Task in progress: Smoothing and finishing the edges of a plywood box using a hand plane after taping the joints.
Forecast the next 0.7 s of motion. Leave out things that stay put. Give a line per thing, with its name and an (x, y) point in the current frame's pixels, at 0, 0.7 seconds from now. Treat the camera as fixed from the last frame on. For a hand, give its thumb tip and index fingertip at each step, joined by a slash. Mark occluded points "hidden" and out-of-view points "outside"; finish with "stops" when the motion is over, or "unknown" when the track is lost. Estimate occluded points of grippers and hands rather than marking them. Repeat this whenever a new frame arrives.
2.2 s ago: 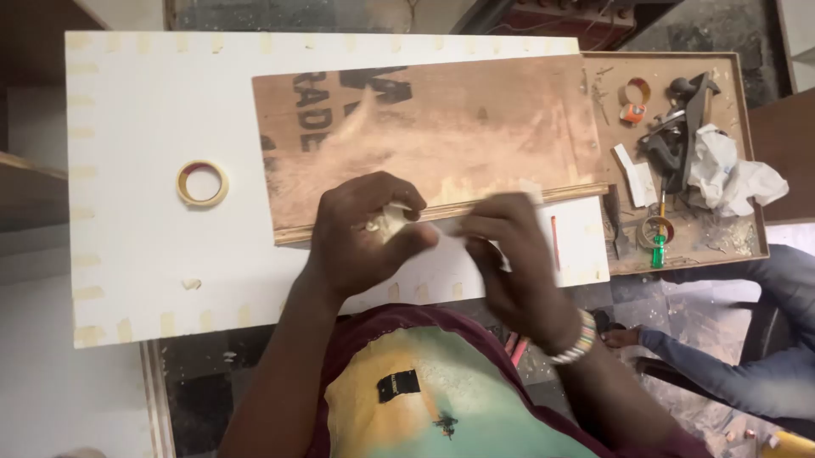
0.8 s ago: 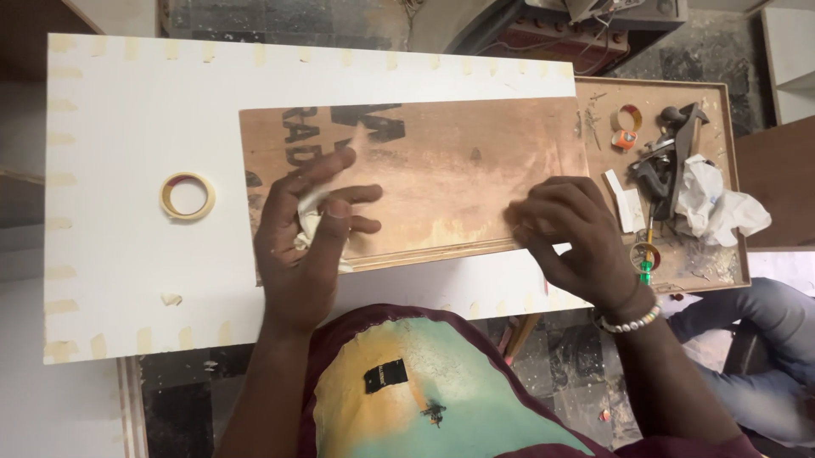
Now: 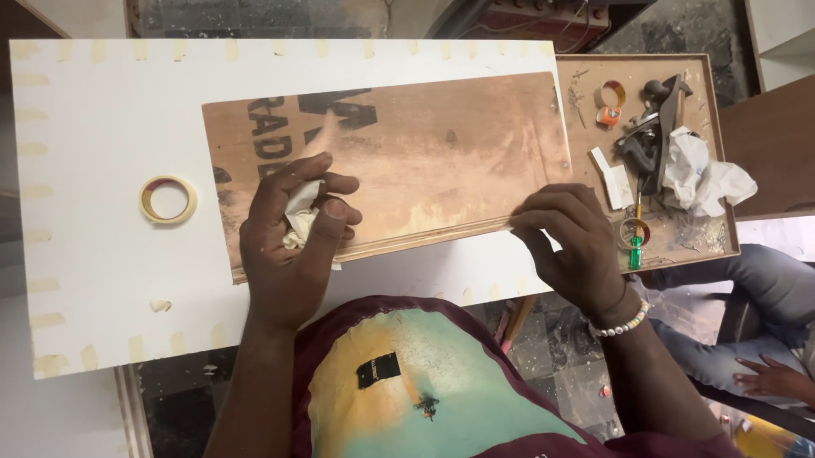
crumpled wad of masking tape: (302, 214) (351, 271)
left hand: (338, 203)/(326, 163) (393, 276)/(389, 253)
right hand: (511, 226)/(516, 222) (433, 326)/(428, 321)

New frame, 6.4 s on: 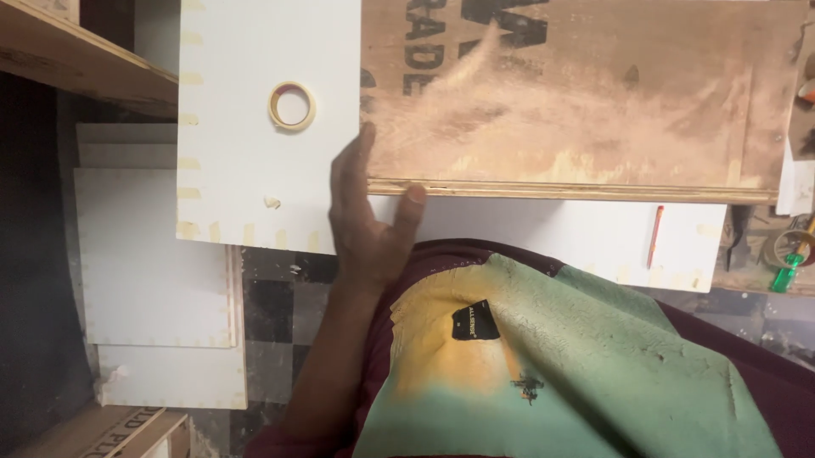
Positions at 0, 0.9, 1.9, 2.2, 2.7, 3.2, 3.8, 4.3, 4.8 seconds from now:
plywood box with white lining: (573, 102) (573, 103) (396, 146) (446, 146) (522, 171) (497, 182) (437, 183) stops
small wad of masking tape: hidden hidden hidden hidden (198, 299) (198, 299) (178, 288) (168, 291) (201, 309)
left hand: (419, 188)/(365, 131) (378, 103)/(322, 47) (492, 296)/(409, 256) (576, 290)/(496, 242) (478, 257)/(431, 235) (457, 260)/(427, 244) (263, 257)/(265, 238) (270, 250)/(281, 232) (289, 257)/(308, 282)

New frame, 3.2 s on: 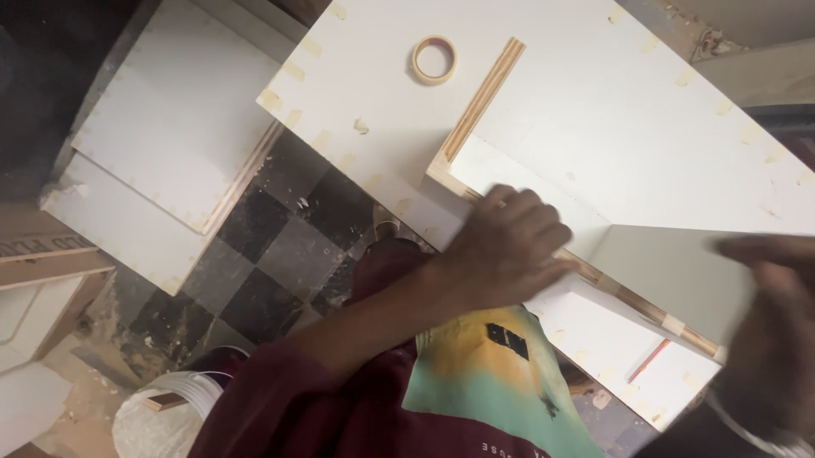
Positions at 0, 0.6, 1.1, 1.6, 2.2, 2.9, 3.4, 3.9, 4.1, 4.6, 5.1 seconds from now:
plywood box with white lining: (599, 229) (544, 200) (544, 200) (544, 200) (544, 200) (542, 208) (543, 206) (543, 206) (543, 206) (562, 222) (567, 223)
small wad of masking tape: (439, 168) (354, 136) (340, 133) (358, 169) (348, 175) (321, 206) (349, 187) (361, 199) (369, 207) (333, 214) (362, 206)
left hand: (569, 267)/(547, 240) (394, 163)/(400, 148) (399, 161)/(411, 153) (408, 178)/(394, 210) (391, 202)/(393, 213) (359, 208)/(339, 215) (380, 198)/(397, 214) (395, 199)/(390, 213) (382, 210)/(387, 205) (319, 219)/(326, 210) (348, 216)/(358, 214)
right hand: (713, 249)/(713, 243) (430, 170)/(441, 172) (406, 198)/(419, 195) (405, 213)/(406, 200) (430, 189)/(440, 164) (432, 183)/(432, 194) (410, 204)/(411, 201) (463, 192)/(477, 178) (462, 203)/(473, 170) (439, 251)/(457, 216) (448, 253)/(462, 224)

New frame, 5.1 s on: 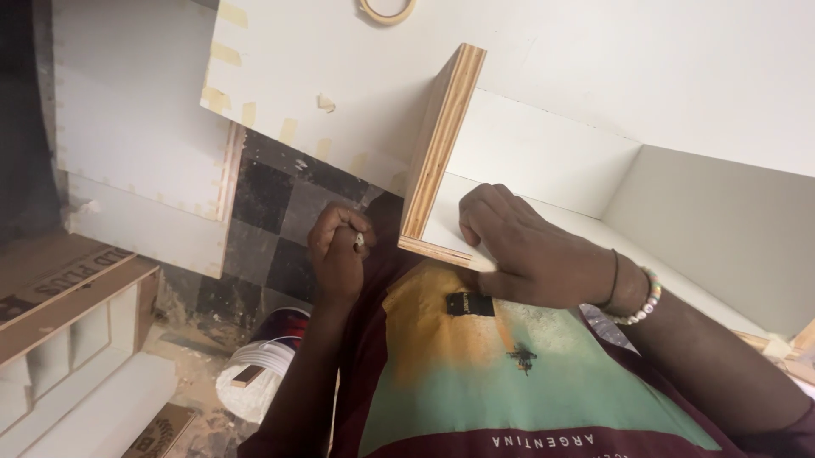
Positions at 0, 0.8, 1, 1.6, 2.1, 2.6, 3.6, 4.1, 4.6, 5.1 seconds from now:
plywood box with white lining: (605, 210) (613, 210) (617, 215) (609, 218) (622, 221) (630, 218) (675, 230) (633, 206) (650, 218) (634, 209)
small wad of masking tape: (359, 240) (372, 259) (391, 273) (432, 258) (365, 257) (371, 260) (587, 200) hidden hidden hidden
left hand: (352, 230)/(360, 228) (370, 237)/(384, 237) (382, 245)/(416, 258) (455, 245)/(442, 251) (367, 246)/(365, 240) (357, 251)/(372, 259) (570, 187)/(583, 198) (560, 196)/(560, 203) stops
right hand: (466, 279)/(477, 244) (471, 215)/(488, 225) (480, 234)/(494, 245) (553, 200)/(552, 177) (526, 313)/(543, 264) (533, 324)/(578, 286) (609, 340)/(616, 324) (580, 292)/(611, 259) (600, 278)/(638, 270) (603, 251)/(610, 262)

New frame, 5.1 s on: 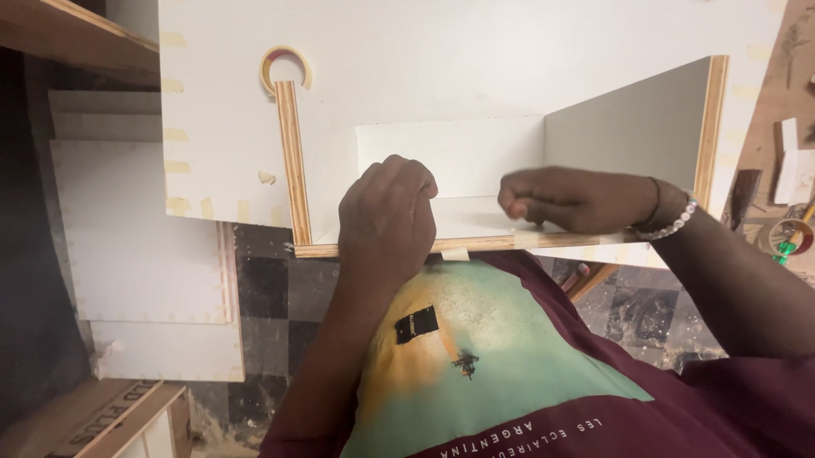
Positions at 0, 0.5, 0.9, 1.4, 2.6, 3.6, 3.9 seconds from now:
plywood box with white lining: (497, 172) (494, 152) (493, 142) (492, 153) (494, 141) (390, 107) (385, 103)
masking tape strip: (526, 238) (518, 236) (517, 222) (521, 217) (517, 215) (408, 259) hidden
left hand: (421, 184)/(423, 191) (416, 182)/(421, 188) (410, 176)/(419, 183) (407, 175)/(417, 187) (383, 153)/(392, 164) (373, 117)/(379, 130) (372, 123)/(380, 134)
right hand: (513, 215)/(528, 223) (508, 221)/(518, 227) (522, 191)/(519, 192) (519, 210)/(508, 203) (515, 235)/(522, 233) (420, 257)/(430, 262) (428, 163)/(422, 185)

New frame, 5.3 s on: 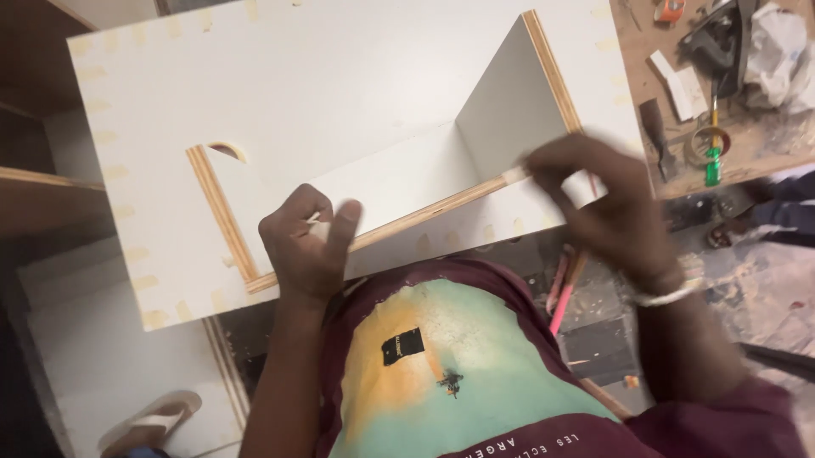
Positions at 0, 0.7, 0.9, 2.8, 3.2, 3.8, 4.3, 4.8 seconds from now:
plywood box with white lining: (401, 165) (403, 173) (388, 180) hidden (412, 191) (413, 171) (408, 178) hidden
small wad of masking tape: (320, 229) (357, 217) (350, 221) hidden hidden hidden hidden hidden
masking tape strip: (513, 174) (513, 174) (513, 174) (513, 174) (513, 174) (530, 211) (530, 210) hidden
masking tape strip: (560, 126) (560, 126) (577, 175) hidden hidden hidden hidden hidden
left hand: (341, 195)/(321, 227) (385, 188)/(349, 212) (378, 192)/(347, 218) (433, 51)/(477, 29) (534, 244)/(517, 200) (531, 228)/(511, 201) (517, 187)/(505, 194) (529, 256)/(542, 232)
right hand: (528, 176)/(525, 170) (570, 162)/(592, 161) (572, 152)/(575, 156) unknown

